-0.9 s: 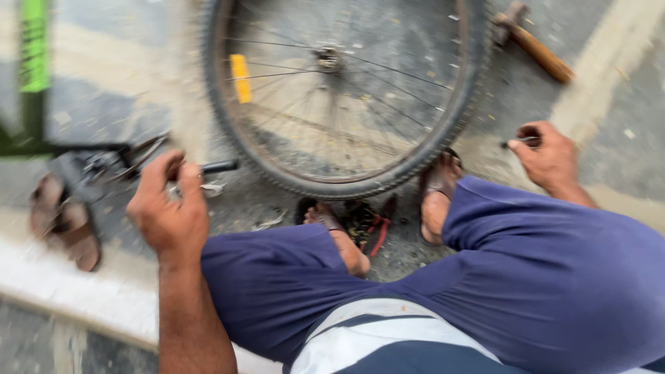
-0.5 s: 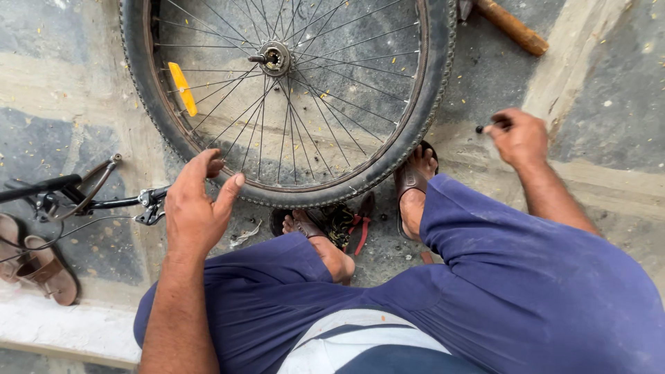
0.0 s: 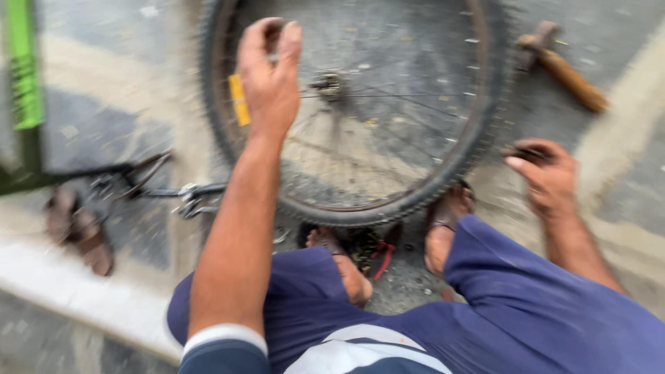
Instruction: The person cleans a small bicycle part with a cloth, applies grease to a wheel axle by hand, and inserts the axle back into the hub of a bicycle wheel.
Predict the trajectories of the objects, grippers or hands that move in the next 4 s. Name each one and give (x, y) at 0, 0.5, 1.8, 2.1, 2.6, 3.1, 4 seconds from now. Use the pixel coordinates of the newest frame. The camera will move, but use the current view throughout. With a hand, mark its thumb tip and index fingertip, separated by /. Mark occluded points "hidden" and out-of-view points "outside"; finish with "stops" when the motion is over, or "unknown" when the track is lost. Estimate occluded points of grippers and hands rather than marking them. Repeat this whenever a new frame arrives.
bicycle wheel with yellow reflector: (337, 88) (337, 88) (332, 77) (329, 72) (324, 68) (320, 64) (320, 75)
small dark metal axle nut: (522, 154) (498, 156) hidden hidden (527, 121) (528, 117) (571, 123)
left hand: (292, 32)/(280, 26) (298, 70)/(282, 62) (336, 30)/(325, 46) (329, 18)/(318, 37) (326, 47)/(305, 59) (307, 68)/(310, 72) (333, 30)/(325, 48)
right hand: (514, 162)/(524, 148) (490, 166)/(498, 148) (528, 107)/(515, 105) (541, 107)/(525, 105) (539, 110)/(525, 107) (542, 109)/(525, 105) (581, 125)/(553, 127)

